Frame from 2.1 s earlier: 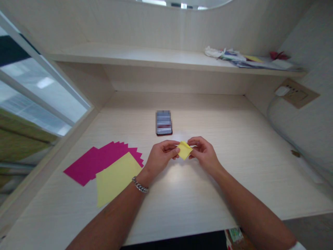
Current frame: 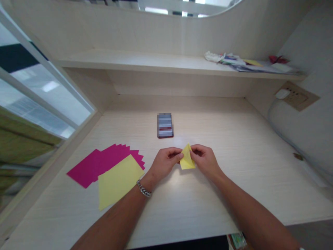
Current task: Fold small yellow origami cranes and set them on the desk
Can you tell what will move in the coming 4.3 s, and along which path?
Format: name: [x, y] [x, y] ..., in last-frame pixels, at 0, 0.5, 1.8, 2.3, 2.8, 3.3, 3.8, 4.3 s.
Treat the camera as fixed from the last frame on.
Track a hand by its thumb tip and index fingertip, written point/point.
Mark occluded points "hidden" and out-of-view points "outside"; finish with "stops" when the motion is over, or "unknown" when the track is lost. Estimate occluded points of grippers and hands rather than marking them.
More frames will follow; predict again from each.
folded yellow origami paper: [187, 158] [188, 160] [183, 167] [185, 157] [180, 156] stops
left hand: [184, 156]/[187, 154] [186, 158]/[189, 157] [183, 162]/[185, 168] [186, 157]/[188, 153] [179, 152]/[183, 149] [181, 152]/[182, 151] stops
right hand: [188, 152]/[186, 151] [189, 150]/[187, 151] [193, 149]/[191, 147] [187, 153]/[187, 153] [185, 152]/[183, 153] [184, 156]/[182, 153] stops

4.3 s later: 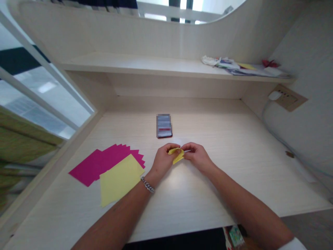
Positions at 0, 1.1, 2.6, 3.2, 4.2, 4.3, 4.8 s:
left hand: [181, 150]/[180, 148] [181, 152]/[181, 149] [181, 155]/[183, 151] [182, 156]/[183, 159] [180, 153]/[181, 150] [180, 153]/[180, 150] [178, 156]/[178, 148]

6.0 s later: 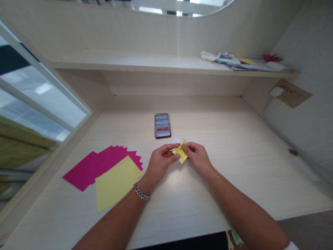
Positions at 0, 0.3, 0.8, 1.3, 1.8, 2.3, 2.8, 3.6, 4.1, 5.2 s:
folded yellow origami paper: [182, 152] [182, 151] [180, 155] [181, 154] [179, 155] [179, 156] [179, 157] [180, 161] [181, 163] [181, 164]
left hand: [180, 156]/[179, 146] [179, 154]/[180, 145] [178, 152]/[179, 148] [179, 154]/[180, 149] [178, 154]/[178, 149] [178, 154]/[179, 149] [178, 153]/[178, 150] [182, 158]/[182, 157] [183, 159]/[182, 159] [183, 161]/[182, 161]

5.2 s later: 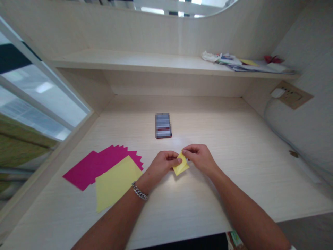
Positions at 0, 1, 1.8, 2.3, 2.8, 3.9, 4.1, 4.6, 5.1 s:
folded yellow origami paper: [181, 165] [180, 169] [180, 165] [181, 167] [181, 168] [182, 170] [182, 170] [183, 166] [179, 156]
left hand: [183, 161]/[183, 162] [182, 166]/[182, 169] [182, 163]/[182, 164] [182, 163]/[183, 164] [182, 164]/[182, 165] [183, 166]/[183, 169] [183, 166]/[184, 168] [184, 161]/[184, 161] [182, 158]/[181, 152]

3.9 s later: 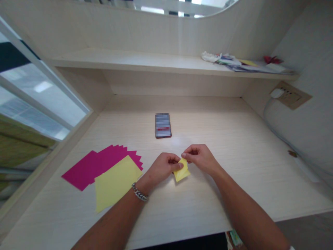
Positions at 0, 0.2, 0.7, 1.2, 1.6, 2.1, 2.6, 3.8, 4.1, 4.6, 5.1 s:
folded yellow origami paper: [182, 170] [182, 170] [183, 165] [179, 156] [180, 156] [179, 158] [178, 152] [179, 152] [177, 149] stops
left hand: [183, 166]/[183, 168] [183, 166]/[184, 168] [183, 161]/[184, 161] [182, 158]/[181, 151] [180, 155]/[180, 150] [179, 154]/[180, 152] [181, 156]/[178, 149] [178, 154]/[177, 151] [177, 152]/[175, 148] stops
right hand: [182, 156]/[184, 157] [182, 153]/[185, 157] [183, 150]/[182, 154] [181, 152]/[182, 152] [181, 152]/[181, 151] [182, 155]/[182, 152] [182, 151]/[187, 146] [183, 150]/[182, 150] [182, 152]/[180, 149] stops

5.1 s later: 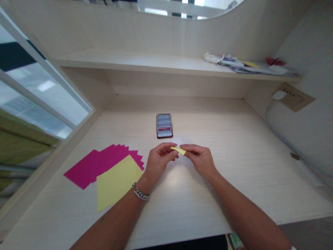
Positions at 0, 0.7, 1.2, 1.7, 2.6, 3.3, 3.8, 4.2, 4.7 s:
folded yellow origami paper: [179, 150] [180, 149] [180, 149] [178, 149] [178, 155] [177, 150] [178, 152] [177, 159] [177, 157]
left hand: [178, 153]/[177, 146] [176, 151]/[177, 145] [175, 150]/[176, 142] [175, 150]/[177, 143] [178, 157]/[181, 145] [175, 151]/[174, 140] [177, 152]/[175, 142] [180, 159]/[182, 152] [179, 157]/[180, 152]
right hand: [184, 153]/[181, 148] [187, 147]/[184, 143] [187, 148]/[185, 143] [187, 149]/[184, 144] [185, 152]/[181, 148] [185, 150]/[183, 147] [185, 150]/[182, 147] [183, 152]/[181, 151] [182, 152]/[180, 154]

